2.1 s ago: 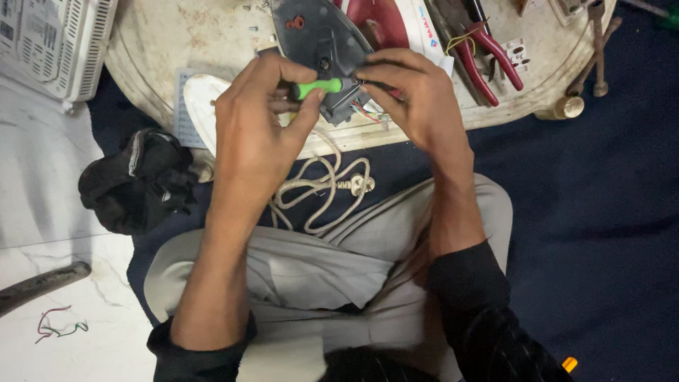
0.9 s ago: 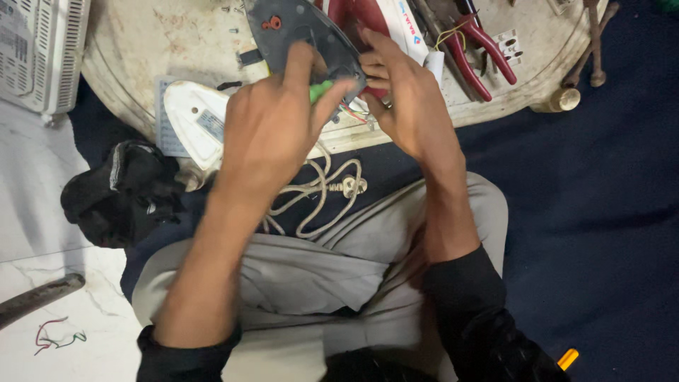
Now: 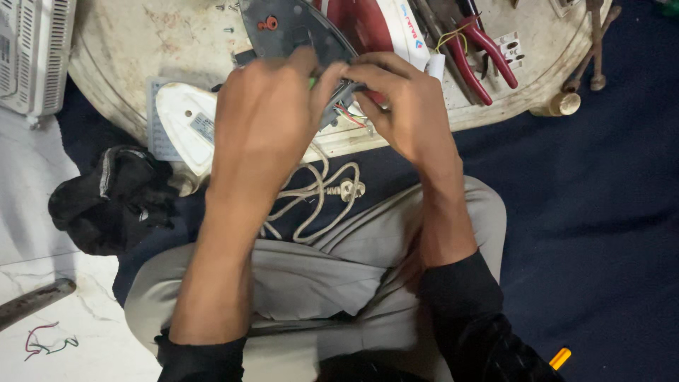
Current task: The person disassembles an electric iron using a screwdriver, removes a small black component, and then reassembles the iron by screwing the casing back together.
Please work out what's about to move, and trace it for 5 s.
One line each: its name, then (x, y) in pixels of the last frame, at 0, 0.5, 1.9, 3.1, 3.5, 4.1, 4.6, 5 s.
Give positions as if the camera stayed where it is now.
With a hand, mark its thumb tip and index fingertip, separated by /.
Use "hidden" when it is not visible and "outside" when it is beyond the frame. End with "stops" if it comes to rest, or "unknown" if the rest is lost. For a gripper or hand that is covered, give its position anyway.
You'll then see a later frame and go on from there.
left hand: (339, 69)/(310, 80) (335, 89)/(313, 80) (298, 46)/(310, 43) (252, 4)/(296, 48) outside/(317, 31) (333, 82)/(312, 70) (293, 52)/(297, 43) (249, 22)/(287, 43)
right hand: (356, 97)/(346, 68) (344, 96)/(344, 69) (352, 91)/(346, 71) (348, 101)/(345, 48) (348, 92)/(348, 72) (345, 101)/(347, 56) (345, 90)/(341, 70) (349, 101)/(348, 45)

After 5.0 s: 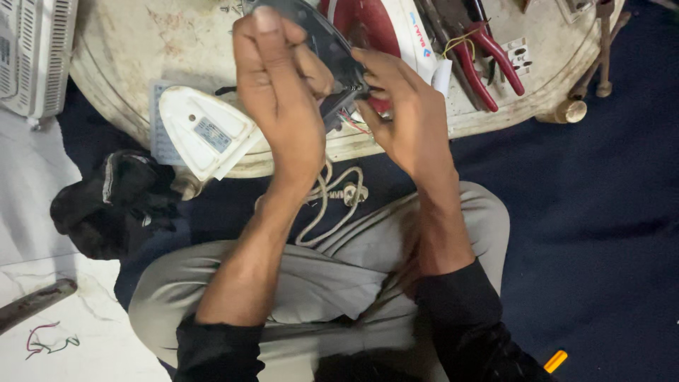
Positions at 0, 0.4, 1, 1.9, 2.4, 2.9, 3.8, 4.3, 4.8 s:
grey iron base with soleplate: (313, 53) (319, 57) (321, 55) (319, 52) (312, 54) (300, 47) (317, 53) (302, 44) (302, 50)
left hand: (261, 28)/(298, 49) (276, 12)/(293, 17) (295, 18)/(314, 29) (268, 19)/(296, 35) (317, 17)/(327, 23) (323, 72)/(323, 63) (300, 6)/(311, 22) (300, 56)/(312, 54) (300, 10)/(327, 36)
right hand: (357, 106)/(358, 50) (353, 96)/(350, 74) (358, 103)/(358, 53) (357, 106)/(359, 47) (355, 96)/(353, 77) (357, 95)/(354, 75) (351, 100)/(351, 75) (358, 99)/(353, 80) (356, 99)/(351, 61)

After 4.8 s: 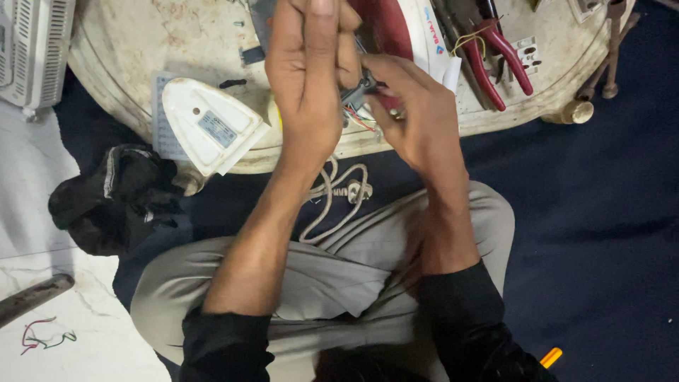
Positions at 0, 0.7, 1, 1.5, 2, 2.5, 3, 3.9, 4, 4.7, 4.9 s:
grey iron base with soleplate: (313, 48) (313, 42) (307, 33) (309, 30) (310, 33) (309, 23) (315, 28) (308, 30) (307, 30) (312, 37) (303, 27)
left hand: (317, 8)/(342, 36) (348, 72)/(307, 80) (368, 67)/(345, 56) (319, 30)/(325, 18) (293, 14)/(311, 21) (321, 29)/(321, 10) (304, 29)/(324, 29) (338, 41)/(327, 26) (328, 39)/(329, 31) (304, 4)/(330, 22) (338, 50)/(333, 35)
right hand: (366, 100)/(363, 60) (363, 89)/(361, 68) (360, 88)/(364, 68) (362, 90)/(362, 73) (371, 98)/(362, 49) (366, 89)/(362, 70) (366, 98)/(368, 51) (366, 85)/(362, 62) (363, 90)/(361, 67) (369, 83)/(363, 62) (371, 88)/(365, 63)

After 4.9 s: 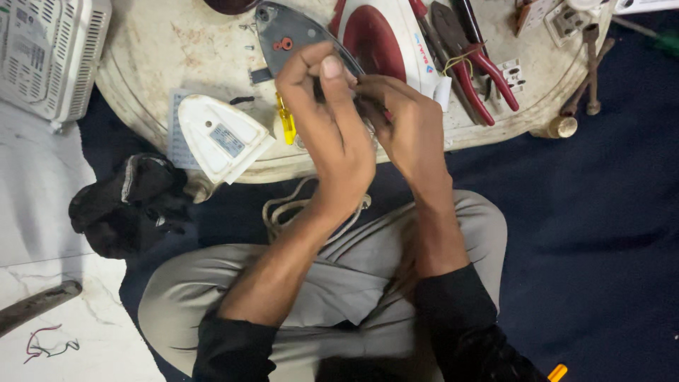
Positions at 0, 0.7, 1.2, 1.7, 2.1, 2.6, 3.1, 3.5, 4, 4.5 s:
green-handled screwdriver: hidden hidden (344, 89) (345, 95) (345, 99) (346, 104) (345, 99) (345, 96) hidden hidden
grey iron base with soleplate: (306, 55) (316, 64) (312, 58) (315, 59) (313, 64) (318, 65) (313, 66) (313, 64) (316, 69) (289, 53)
left hand: (335, 73)/(331, 60) (302, 50)/(317, 51) (315, 59)/(311, 51) (300, 50)/(309, 56) (326, 39)/(334, 44) (295, 66)/(318, 70) (309, 32)/(330, 57) (310, 63)/(324, 60) (299, 44)/(320, 47) (315, 30)/(335, 36)
right hand: (367, 107)/(361, 85) (361, 116)/(360, 78) (356, 103)/(356, 88) (361, 116)/(368, 63) (355, 107)/(357, 90) (358, 116)/(359, 86) (353, 116)/(355, 88) (358, 105)/(358, 86) (355, 109)/(359, 92) (357, 101)/(359, 83)

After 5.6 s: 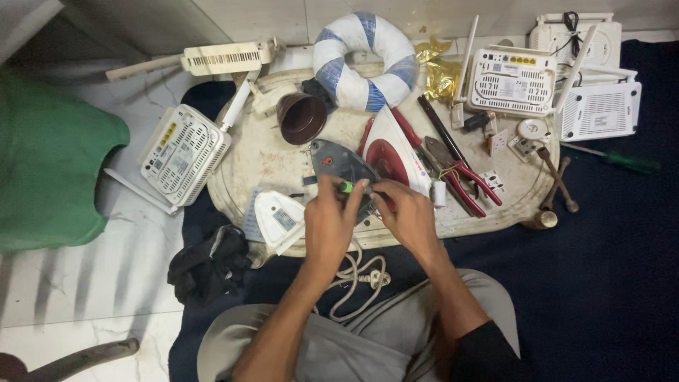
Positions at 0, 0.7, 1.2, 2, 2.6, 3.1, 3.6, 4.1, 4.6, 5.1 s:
grey iron base with soleplate: (342, 173) (341, 163) (344, 164) (346, 158) (341, 161) (348, 158) (350, 153) stops
left hand: (362, 185)/(341, 187) (369, 182)/(352, 170) (356, 188)/(343, 192) (363, 189)/(357, 190) (349, 197)/(350, 197) (363, 193)/(360, 193) (363, 196)/(358, 186) (365, 193)/(356, 179) (354, 179)/(357, 196) (354, 191)/(355, 204)
right hand: (374, 197)/(375, 187) (377, 190)/(378, 177) (387, 195)/(387, 168) (372, 193)/(389, 165) (371, 195)/(384, 177) (379, 183)/(388, 161) (380, 181)/(392, 157) (380, 181)/(396, 151) (379, 183)/(375, 169) (379, 185)/(399, 151)

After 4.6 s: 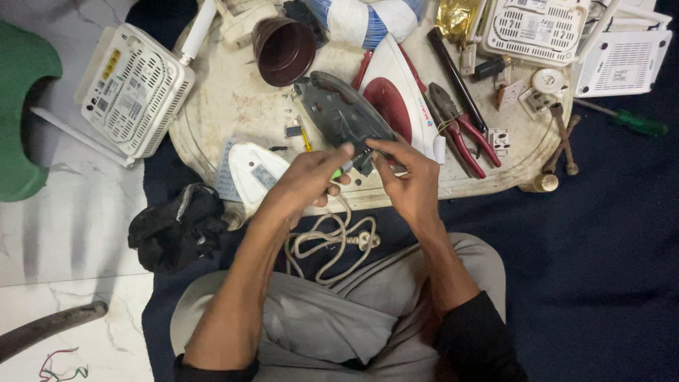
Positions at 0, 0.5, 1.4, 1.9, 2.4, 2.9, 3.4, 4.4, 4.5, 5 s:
green-handled screwdriver: (345, 168) (345, 165) (356, 159) (343, 162) (347, 157) (319, 161) (296, 145) (318, 158) (320, 158) (325, 154)
grey iron base with soleplate: (343, 115) (343, 118) (347, 115) (346, 115) (343, 113) (343, 118) (351, 117) (380, 147) stops
left hand: (347, 151)/(348, 170) (346, 165)/(347, 179) (334, 170)/(333, 158) (342, 156)/(341, 182) (330, 168)/(332, 153) (332, 162)/(321, 160) (315, 136)/(300, 139) (360, 161)/(344, 141) (362, 163)/(348, 142) (361, 149)/(348, 144)
right hand: (375, 156)/(372, 139) (375, 158)/(399, 119) (375, 153)/(396, 115) (373, 160)/(393, 126) (370, 154)/(393, 120) (356, 156)/(371, 129) (381, 137)/(381, 131) (401, 142)/(413, 123) (401, 141)/(413, 122) (407, 130)/(410, 127)

